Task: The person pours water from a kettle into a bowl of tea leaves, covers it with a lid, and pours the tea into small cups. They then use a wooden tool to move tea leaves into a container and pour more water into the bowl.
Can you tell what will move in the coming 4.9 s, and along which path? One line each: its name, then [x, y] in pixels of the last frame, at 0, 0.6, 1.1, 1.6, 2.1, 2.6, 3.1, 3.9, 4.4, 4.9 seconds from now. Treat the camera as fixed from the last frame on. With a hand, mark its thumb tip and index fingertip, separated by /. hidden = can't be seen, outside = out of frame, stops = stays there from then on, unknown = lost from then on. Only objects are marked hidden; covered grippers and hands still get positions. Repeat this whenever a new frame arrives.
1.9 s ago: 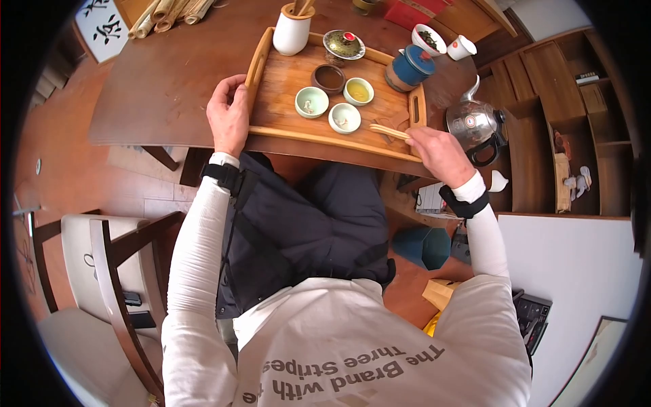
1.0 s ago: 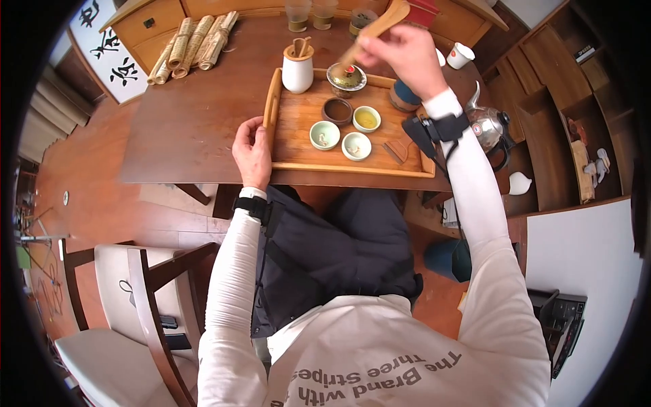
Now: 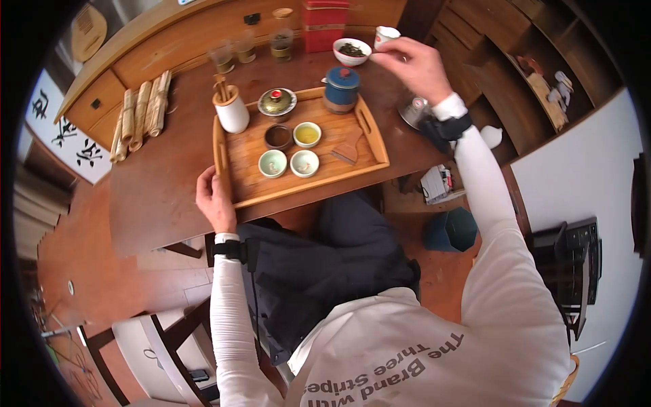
steel kettle lid with black knob: [438, 85] [442, 84] [475, 95] stops
dark brown teacup: [278, 137] [278, 137] [277, 134] [270, 132] [301, 108] [416, 68] [437, 76] [455, 68] [300, 104] [271, 135]
left hand: [215, 176]/[217, 168] [234, 159]/[219, 148] [292, 145]/[269, 125] [284, 141]/[264, 124] [319, 119]/[296, 100] [428, 80]/[411, 65] [437, 88]/[434, 65] [451, 68]/[466, 55] [320, 113]/[301, 103] [282, 142]/[263, 123]
right hand: [375, 60]/[378, 50] [443, 80]/[450, 74] [477, 103]/[478, 99] [477, 114]/[478, 108] [465, 126]/[462, 128] [461, 125]/[458, 132] stops

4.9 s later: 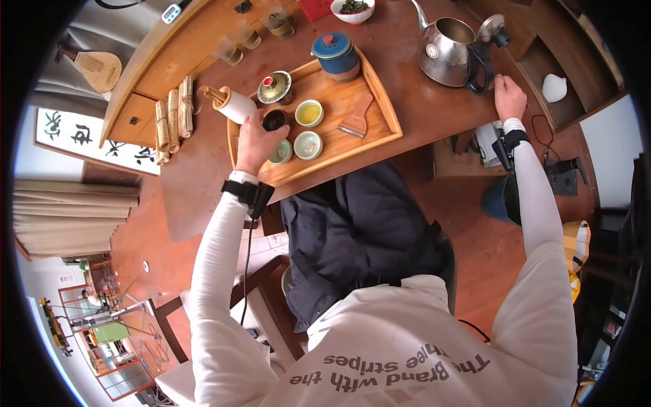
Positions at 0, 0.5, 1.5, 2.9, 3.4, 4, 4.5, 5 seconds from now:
pale green teacup: [309, 113] [311, 110] [430, 14] [309, 104] [303, 115] stops
left hand: [284, 127]/[266, 111] [318, 121]/[301, 107] [441, 29]/[422, 3] [315, 115]/[297, 102] [282, 126]/[265, 120] [298, 163]/[263, 134] [281, 122]/[269, 117] [272, 129]/[263, 127]

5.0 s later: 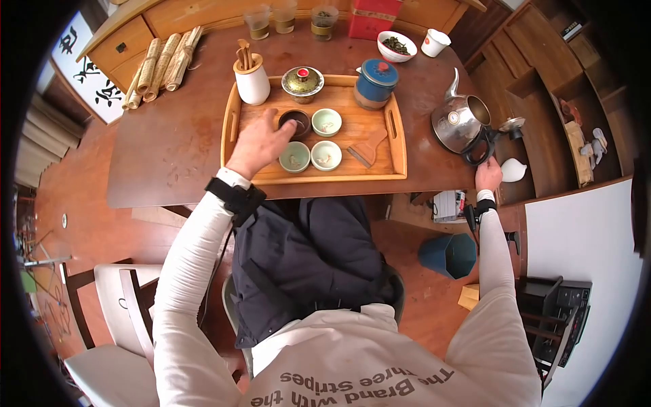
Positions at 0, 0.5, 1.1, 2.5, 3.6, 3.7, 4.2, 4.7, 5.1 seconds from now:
left hand: [289, 122]/[272, 115] [229, 129]/[234, 116] [230, 139]/[233, 118] [229, 138]/[234, 120] stops
right hand: [485, 155]/[484, 158] [488, 159]/[484, 163] [386, 105]/[379, 102] [386, 141]/[375, 134] [341, 52]/[345, 48] [362, 46]/[366, 43] [391, 79]/[404, 50] [360, 94]/[372, 56] [359, 79]/[372, 39]

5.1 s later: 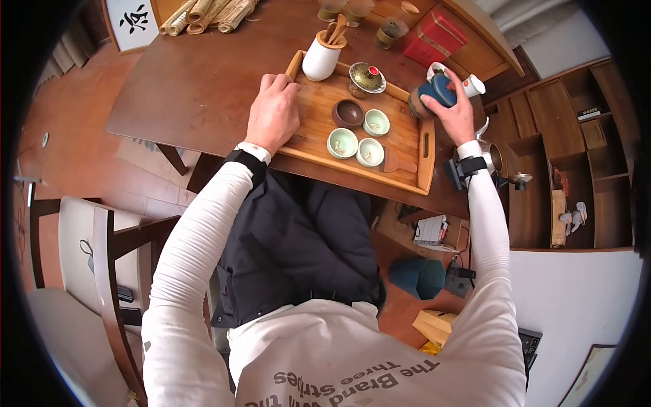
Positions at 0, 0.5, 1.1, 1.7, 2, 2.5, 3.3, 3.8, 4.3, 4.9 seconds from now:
blue lidded ceramic teapot: [432, 96] [390, 96] [379, 93] [388, 83] [386, 80] [386, 77] [401, 102] [405, 107] [413, 98] [406, 97]
right hand: [423, 98]/[444, 70] [387, 115]/[381, 70] [390, 113]/[368, 72] [401, 104]/[374, 62] [402, 100]/[371, 57] [409, 92]/[370, 51] [403, 119]/[393, 73] [419, 124]/[392, 86] [428, 114]/[401, 76] [427, 112]/[392, 75]

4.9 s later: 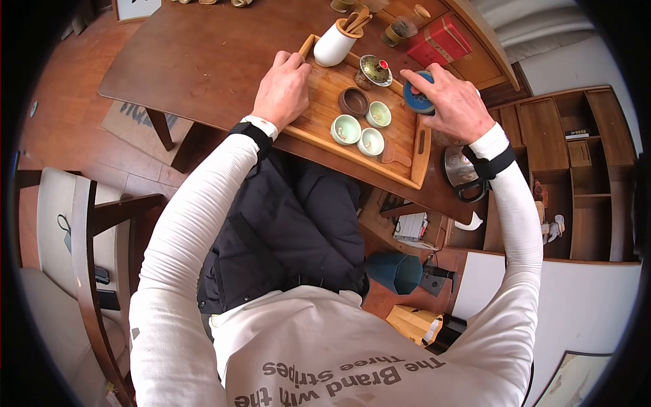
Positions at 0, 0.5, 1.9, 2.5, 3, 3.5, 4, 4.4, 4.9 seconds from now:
blue lidded ceramic teapot: [420, 94] [415, 96] [414, 127] [398, 130] [398, 128] [372, 114] [370, 112] [374, 112] [366, 113]
right hand: [434, 110]/[408, 71] [425, 115]/[404, 76] [422, 146]/[398, 105] [408, 149]/[383, 111] [408, 148]/[382, 107] [386, 133]/[355, 93] [388, 131]/[353, 91] [387, 129]/[358, 89] [381, 131]/[353, 94]

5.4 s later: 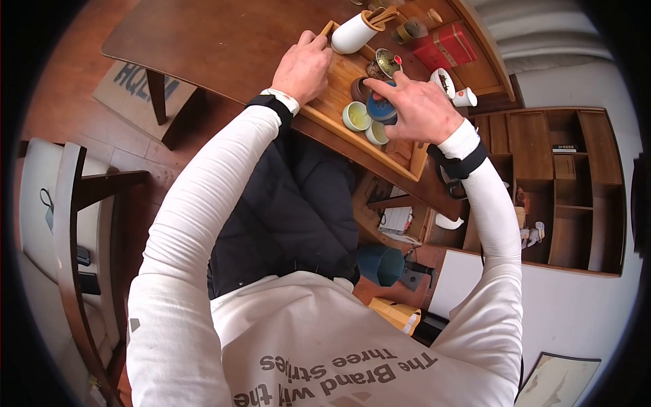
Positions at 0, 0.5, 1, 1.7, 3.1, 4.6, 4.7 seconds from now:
blue lidded ceramic teapot: [382, 103] [395, 75] [403, 69] [419, 95] [429, 117] [432, 103] [431, 103]
right hand: [393, 123]/[372, 83] [404, 96]/[386, 56] [413, 89]/[393, 48] [426, 113]/[410, 76] [436, 136]/[419, 94] [433, 108]/[452, 87] [432, 109]/[452, 88]

